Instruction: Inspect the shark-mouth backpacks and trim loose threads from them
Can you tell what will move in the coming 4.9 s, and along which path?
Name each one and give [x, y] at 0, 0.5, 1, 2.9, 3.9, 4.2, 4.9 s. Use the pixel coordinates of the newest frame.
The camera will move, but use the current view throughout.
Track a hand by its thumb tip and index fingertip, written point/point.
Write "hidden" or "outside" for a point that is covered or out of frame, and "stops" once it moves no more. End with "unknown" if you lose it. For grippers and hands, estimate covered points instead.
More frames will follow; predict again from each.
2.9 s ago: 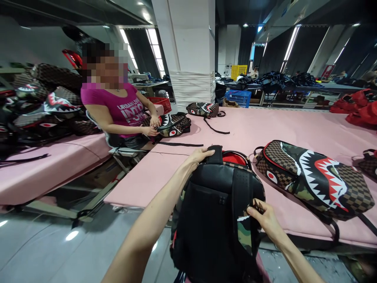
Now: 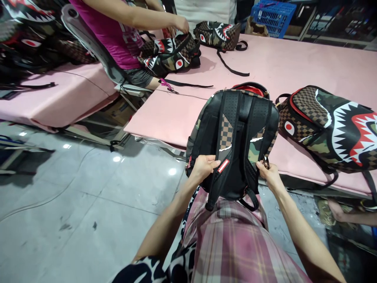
shark-mouth backpack with black padded back: [233, 144] [231, 144] [232, 145] [236, 138] [255, 126] [258, 129] [263, 129]
small black thread snips: [266, 163] [267, 169] [270, 170] [305, 131] [294, 90] [301, 92] [325, 100]
left hand: [223, 163]/[223, 162] [223, 163]/[221, 162] [226, 161]/[224, 160] [250, 96]/[249, 91] [283, 75]/[276, 85] [286, 84]/[271, 92] [304, 81]/[286, 91]
right hand: [256, 162]/[260, 167] [258, 169]/[263, 175] [260, 170]/[266, 178] [298, 123]/[297, 132] [282, 90]/[282, 98] unknown

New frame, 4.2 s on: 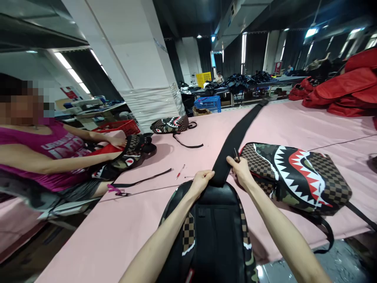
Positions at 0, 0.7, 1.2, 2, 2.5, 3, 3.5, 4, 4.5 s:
shark-mouth backpack with black padded back: [209, 236] [210, 246] [209, 260] outside outside outside outside outside outside
small black thread snips: [234, 170] [250, 180] [266, 180] [301, 210] [334, 228] [316, 235] [318, 239] [365, 253] [266, 248]
left hand: [217, 170]/[209, 179] [225, 171]/[216, 183] [231, 195]/[227, 204] [266, 205]/[265, 202] [282, 218]/[279, 213] [287, 225]/[283, 217] [291, 230]/[287, 223] [296, 257]/[302, 254] outside/[180, 282]

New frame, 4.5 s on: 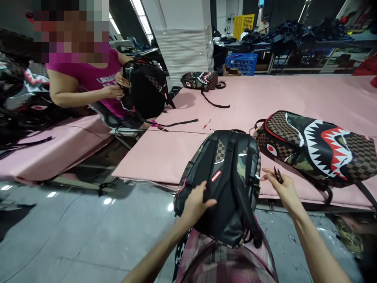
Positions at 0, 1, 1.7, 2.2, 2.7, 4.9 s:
shark-mouth backpack with black padded back: [223, 187] [218, 162] [223, 156] [223, 151] [220, 152] [231, 187]
small black thread snips: [278, 176] [234, 113] [234, 115] [240, 114] [238, 113] [246, 164]
right hand: [266, 174]/[262, 171] [226, 113]/[231, 118] [227, 114]/[232, 120] [231, 112]/[231, 116] [228, 112]/[233, 121] [245, 158]/[241, 162]

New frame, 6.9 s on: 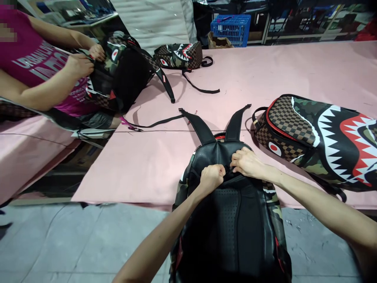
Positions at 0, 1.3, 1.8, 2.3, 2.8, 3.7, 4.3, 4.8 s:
shark-mouth backpack with black padded back: [229, 216] [227, 233] [225, 242] [225, 234] [225, 231] [227, 237] [229, 239] [231, 238]
left hand: [220, 173]/[223, 176] [214, 216]/[221, 215] [218, 227]/[221, 225] [217, 221]/[221, 220] [217, 219]/[220, 218] [220, 207]/[224, 201] [219, 199]/[219, 197] [216, 195]/[215, 197]
right hand: [233, 171]/[233, 168] [254, 211]/[247, 213] [236, 209]/[236, 204] [235, 207]/[235, 206] [233, 207]/[232, 205] [232, 202]/[231, 202] [237, 198]/[237, 196] [229, 199]/[231, 199]

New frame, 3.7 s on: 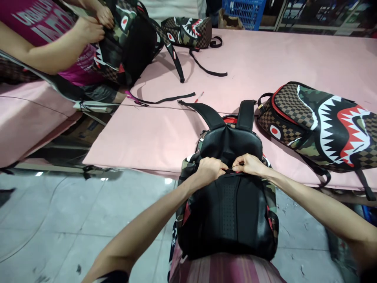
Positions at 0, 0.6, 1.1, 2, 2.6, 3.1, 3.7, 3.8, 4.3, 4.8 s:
small black thread snips: hidden hidden hidden hidden [224, 158] [223, 158] [232, 161] [230, 161] [229, 162] [221, 157]
left hand: [224, 172]/[227, 170] [223, 166]/[223, 167] [221, 163]/[219, 166] [221, 161]/[220, 163] [222, 175]/[226, 174] stops
right hand: [234, 169]/[233, 170] [238, 167]/[238, 167] [231, 167]/[233, 168] [225, 163]/[230, 165] [228, 161]/[224, 160] [222, 166]/[225, 167] [229, 168]/[230, 167] [231, 169]/[232, 170] [227, 165]/[227, 167] [219, 167]/[225, 167]

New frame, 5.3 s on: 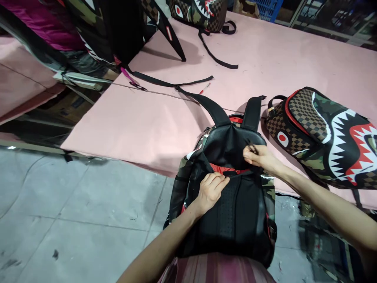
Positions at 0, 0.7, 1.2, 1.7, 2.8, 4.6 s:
shark-mouth backpack with black padded back: [224, 197] [226, 200] [235, 188] [233, 184] [229, 186] [232, 203]
small black thread snips: [252, 149] [335, 216] [321, 207] [306, 197] hidden [286, 203]
left hand: [223, 183]/[230, 180] [242, 148]/[231, 150] [200, 131]/[199, 131] [197, 168]/[199, 165] [193, 176]/[195, 179] [174, 174]/[190, 173]
right hand: [243, 155]/[251, 161] [329, 212]/[325, 205] unknown

